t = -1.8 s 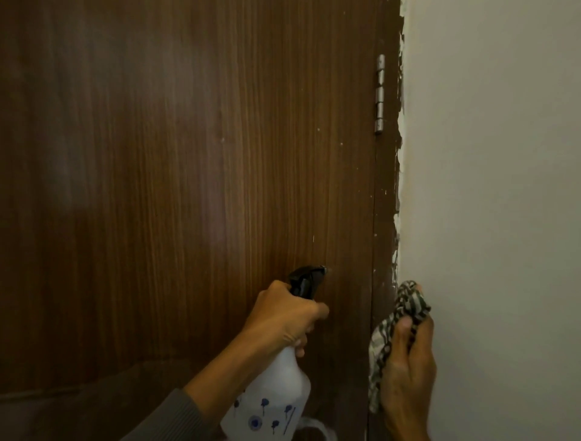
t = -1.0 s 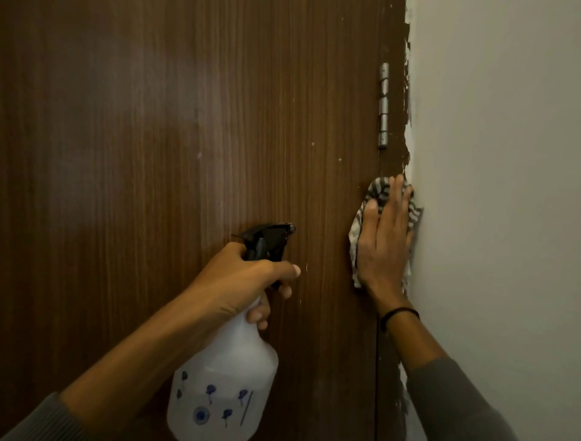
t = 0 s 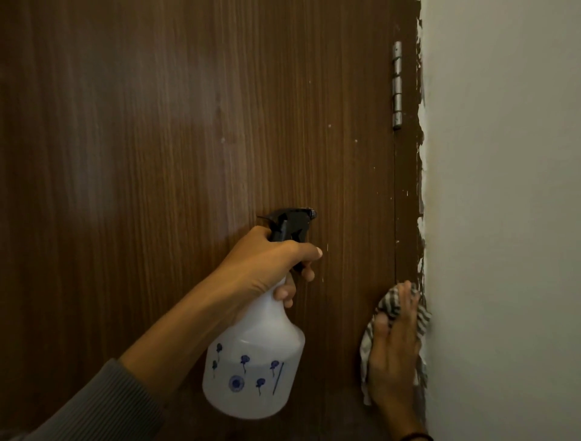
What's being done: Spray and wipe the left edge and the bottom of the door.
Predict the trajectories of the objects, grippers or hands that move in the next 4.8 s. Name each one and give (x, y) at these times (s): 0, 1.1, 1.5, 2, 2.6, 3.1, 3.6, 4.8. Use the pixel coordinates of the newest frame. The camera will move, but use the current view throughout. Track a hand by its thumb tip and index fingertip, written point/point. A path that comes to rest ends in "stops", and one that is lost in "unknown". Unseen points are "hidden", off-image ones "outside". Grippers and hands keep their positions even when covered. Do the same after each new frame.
white spray bottle with black trigger: (261, 327) (263, 329) (263, 331) (262, 331) (266, 330) (262, 329) outside hidden
black and white checked cloth: (393, 334) (390, 314) (374, 284) (378, 295) (366, 311) (344, 294) (277, 300) outside
left hand: (319, 253)/(311, 260) (317, 252)/(310, 255) (318, 252)/(312, 259) (317, 251)/(310, 254) (319, 254)/(311, 262) (317, 258)/(310, 263) (226, 329)/(220, 330) unknown
right hand: (384, 312)/(408, 282) (380, 289)/(405, 264) (364, 262)/(390, 230) (360, 278)/(383, 242) (339, 293)/(367, 261) (294, 294)/(327, 245) (225, 317)/(234, 256) outside

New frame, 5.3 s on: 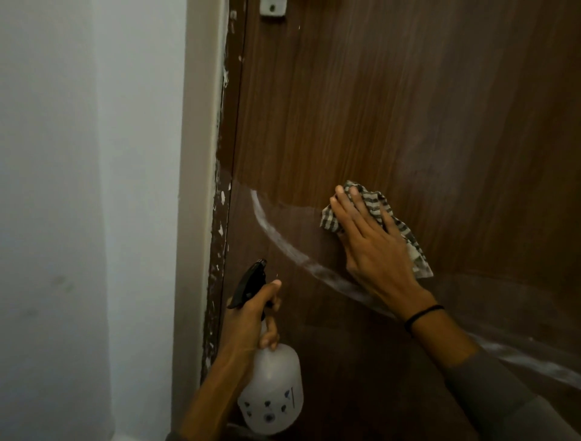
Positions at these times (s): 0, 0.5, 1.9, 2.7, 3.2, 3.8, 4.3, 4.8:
white spray bottle with black trigger: (270, 361) (240, 349) (234, 353) (272, 357) (289, 379) (289, 364) (301, 368) (325, 382)
black and white checked cloth: (374, 225) (352, 205) (263, 168) (289, 300) (390, 363) (296, 270) (351, 265) (384, 346)
left hand: (280, 282)/(280, 306) (242, 273)/(239, 295) (237, 287)/(238, 305) (274, 293)/(272, 314) (313, 314)/(307, 329) (295, 300)/(294, 323) (303, 303)/(302, 319) (328, 312)/(326, 323)
right hand: (344, 232)/(338, 197) (322, 190)/(324, 158) (232, 181)/(224, 148) (270, 316)/(262, 295) (370, 378)/(380, 333) (271, 290)/(265, 258) (324, 270)/(329, 240) (368, 363)/(348, 333)

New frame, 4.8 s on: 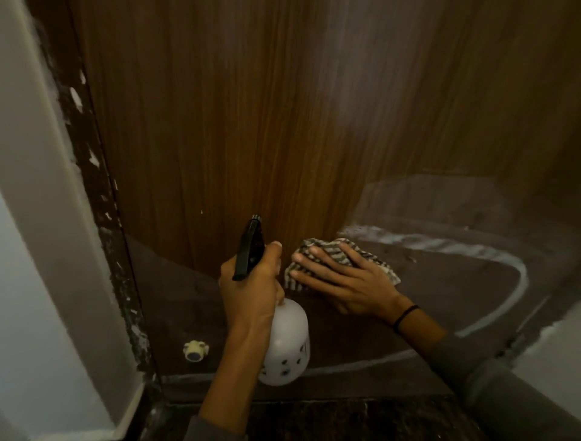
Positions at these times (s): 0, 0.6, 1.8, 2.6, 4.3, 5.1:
white spray bottle with black trigger: (285, 323) (307, 329) (320, 324) (341, 335) (443, 365) (400, 369)
black and white checked cloth: (336, 265) (340, 262) (398, 193) (426, 297) (461, 281) (451, 300)
left hand: (277, 245)/(277, 259) (306, 248)/(308, 268) (323, 250)/(321, 270) (344, 261)/(342, 278) (466, 291)/(468, 317) (410, 296)/(412, 320)
right hand: (321, 284)/(298, 260) (318, 285)/(303, 261) (368, 198)/(380, 161) (418, 283)/(454, 267) (434, 302)/(451, 269) (466, 282)/(491, 288)

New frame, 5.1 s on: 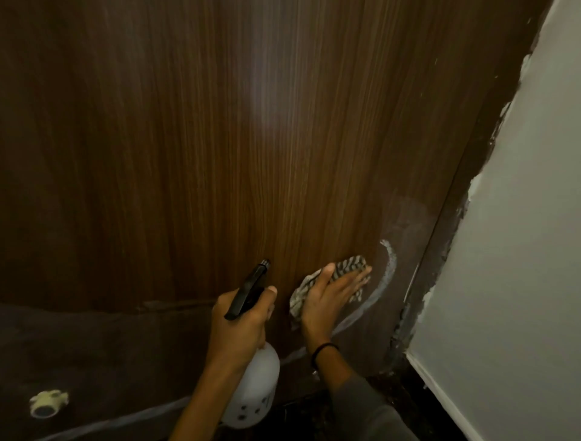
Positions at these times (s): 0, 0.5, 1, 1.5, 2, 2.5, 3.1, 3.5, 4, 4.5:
white spray bottle with black trigger: (257, 366) (272, 392) (340, 352) (343, 327) (372, 297) (365, 291) (369, 296) (372, 300) (377, 302) (362, 305)
black and white checked cloth: (329, 284) (333, 232) (373, 219) (412, 217) (448, 213) (429, 207) (430, 249) (403, 232) (440, 236) (427, 265)
left hand: (271, 287)/(269, 312) (291, 298)/(288, 324) (372, 261)/(367, 284) (369, 258)/(364, 273) (382, 238)/(381, 251) (369, 240)/(371, 259) (379, 242)/(379, 264) (391, 249)/(384, 270) (393, 259)/(394, 276) (379, 256)/(378, 274)
right hand: (334, 264)/(364, 266) (317, 231)/(337, 199) (344, 228)/(381, 191) (397, 229)/(424, 188) (450, 210)/(465, 184) (417, 202)/(435, 177) (427, 238)/(445, 221) (378, 249)/(382, 220) (435, 227)/(453, 210) (423, 258)/(439, 244)

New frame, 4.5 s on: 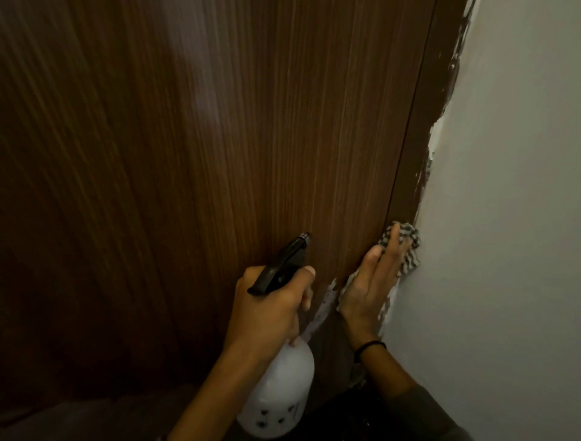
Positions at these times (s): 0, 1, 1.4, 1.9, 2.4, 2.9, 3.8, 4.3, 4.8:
white spray bottle with black trigger: (287, 362) (279, 358) (282, 369) (268, 376) outside hidden hidden hidden hidden
black and white checked cloth: (386, 259) (326, 262) (388, 264) (367, 289) (352, 279) (22, 350) outside outside outside
left hand: (310, 267)/(308, 302) (310, 263)/(301, 288) (316, 277)/(303, 302) (304, 272)/(296, 298) (187, 288)/(180, 329) unknown
right hand: (379, 250)/(397, 227) (287, 291)/(286, 252) (378, 256)/(397, 232) (356, 268)/(382, 251) (333, 271)/(365, 240) outside outside outside unknown

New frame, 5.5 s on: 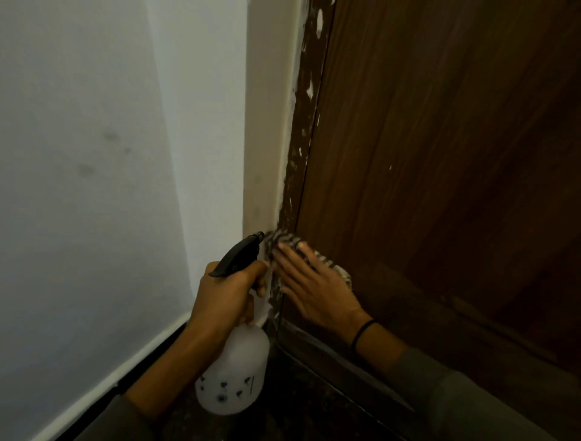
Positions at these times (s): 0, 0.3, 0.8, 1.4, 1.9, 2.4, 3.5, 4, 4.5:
white spray bottle with black trigger: (239, 346) (247, 339) (222, 351) (233, 361) (266, 364) (290, 366) outside (410, 382) (494, 424)
black and white checked cloth: (298, 264) (323, 297) (296, 273) (345, 297) (331, 265) (470, 313) outside (498, 341) (553, 408)
left hand: (261, 264)/(260, 282) (272, 259)/(271, 277) (253, 275)/(250, 292) (268, 286)/(265, 306) (306, 293)/(299, 312) (340, 304)/(314, 320) (487, 412)/(461, 419) (501, 346)/(476, 361) outside
right hand: (281, 285)/(272, 252) (320, 326)/(309, 295) (313, 298)/(286, 266) (363, 330)/(338, 294) (345, 295)/(321, 259) (429, 327)/(454, 291) outside (480, 382)/(487, 333) outside

